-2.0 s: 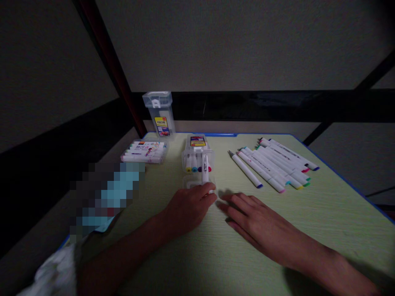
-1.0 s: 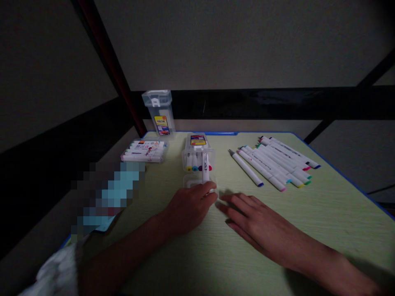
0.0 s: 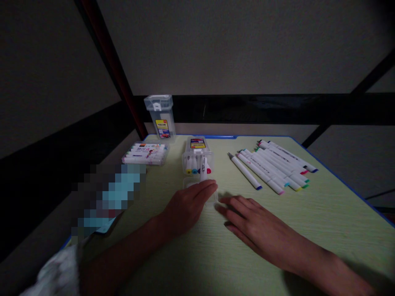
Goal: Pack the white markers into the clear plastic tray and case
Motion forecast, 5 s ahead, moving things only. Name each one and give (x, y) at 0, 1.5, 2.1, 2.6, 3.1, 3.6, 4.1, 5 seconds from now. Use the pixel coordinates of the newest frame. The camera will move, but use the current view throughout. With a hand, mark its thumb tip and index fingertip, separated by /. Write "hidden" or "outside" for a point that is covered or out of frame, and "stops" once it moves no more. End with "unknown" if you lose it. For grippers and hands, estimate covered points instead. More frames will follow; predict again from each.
white marker with orange ends: (204, 171) (206, 180) (210, 181) stops
left hand: (204, 197)/(219, 188) (210, 227)/(224, 218) (222, 223)/(223, 224) (224, 223)/(218, 225) stops
right hand: (227, 225)/(216, 212) (228, 223)/(217, 200) (227, 224)/(216, 207) stops

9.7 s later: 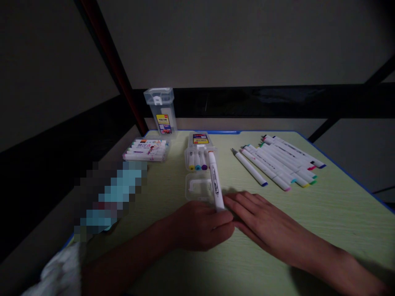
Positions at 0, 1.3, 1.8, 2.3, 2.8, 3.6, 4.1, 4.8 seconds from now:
white marker with orange ends: (215, 180) (215, 181) (215, 182) (216, 181) (216, 183) (215, 182) (215, 180) (210, 173)
left hand: (232, 226)/(223, 229) (232, 227)/(227, 231) (230, 231)/(229, 233) (231, 228)/(224, 230) (231, 228)/(225, 232) (230, 227)/(225, 231) (230, 225)/(224, 227) (218, 210)/(221, 211)

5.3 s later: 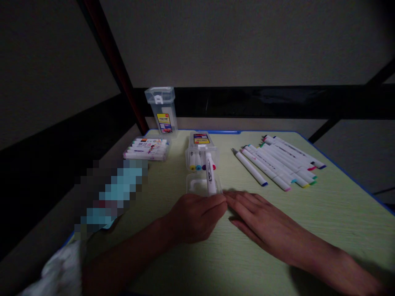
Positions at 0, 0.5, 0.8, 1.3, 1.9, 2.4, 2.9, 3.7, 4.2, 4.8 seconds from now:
white marker with orange ends: (210, 173) (212, 175) (214, 177) (214, 179) (213, 177) (212, 177) (214, 180) (214, 178) (208, 169) (204, 158)
left hand: (220, 212)/(225, 209) (223, 216)/(230, 212) (225, 222)/(232, 219) (226, 225)/(228, 224) (224, 222)/(230, 218) (220, 222)/(231, 216) (222, 233)/(233, 226) (224, 224)/(235, 220) (213, 206)/(227, 196) (202, 181)/(213, 175)
right hand: (232, 219)/(219, 200) (233, 219)/(219, 201) (232, 218)/(217, 196) (234, 217)/(219, 193) (233, 217)/(218, 197) (233, 218)/(217, 199) (234, 217)/(220, 189) (234, 221)/(216, 198) (234, 218)/(218, 191) (232, 223)/(214, 209)

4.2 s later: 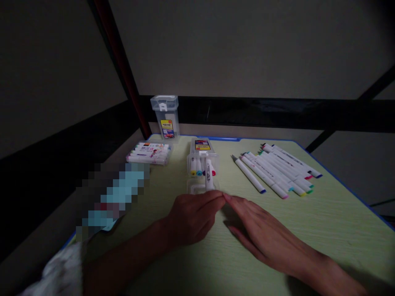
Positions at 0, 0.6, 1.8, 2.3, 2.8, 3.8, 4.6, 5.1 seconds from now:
white marker with orange ends: (209, 174) (206, 163) stops
left hand: (213, 211)/(226, 201) (202, 185)/(213, 180) (205, 187)/(213, 178) (206, 188)/(213, 172) (203, 185)/(210, 171) (211, 199)/(217, 200) (213, 207)/(218, 210) (214, 208)/(220, 209)
right hand: (233, 224)/(218, 196) (231, 228)/(213, 214) (229, 230)/(215, 218) (230, 230)/(215, 218) (230, 229)/(215, 217) (257, 189)/(252, 185) (266, 184)/(261, 177) (256, 191)/(253, 182)

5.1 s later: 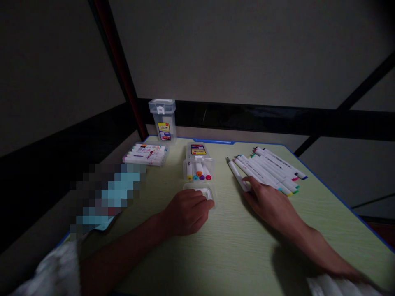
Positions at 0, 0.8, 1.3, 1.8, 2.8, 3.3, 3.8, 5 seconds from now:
white marker with blue end and grey tip: (239, 177) (234, 181) (229, 183) (230, 180) (224, 197) (218, 198) (218, 199) (222, 225)
left hand: (207, 207)/(213, 209) (208, 208)/(213, 210) (209, 208)/(214, 210) (208, 208)/(218, 204) (208, 206)/(227, 195) (215, 213)/(226, 196) (221, 222)/(224, 201) (221, 229)/(225, 222)
right hand: (248, 192)/(245, 184) (241, 197)/(233, 191) (241, 200)/(231, 199) (244, 204)/(232, 198) (244, 231)/(232, 224) (233, 232)/(224, 230) (235, 238)/(224, 233) (237, 225)/(223, 220)

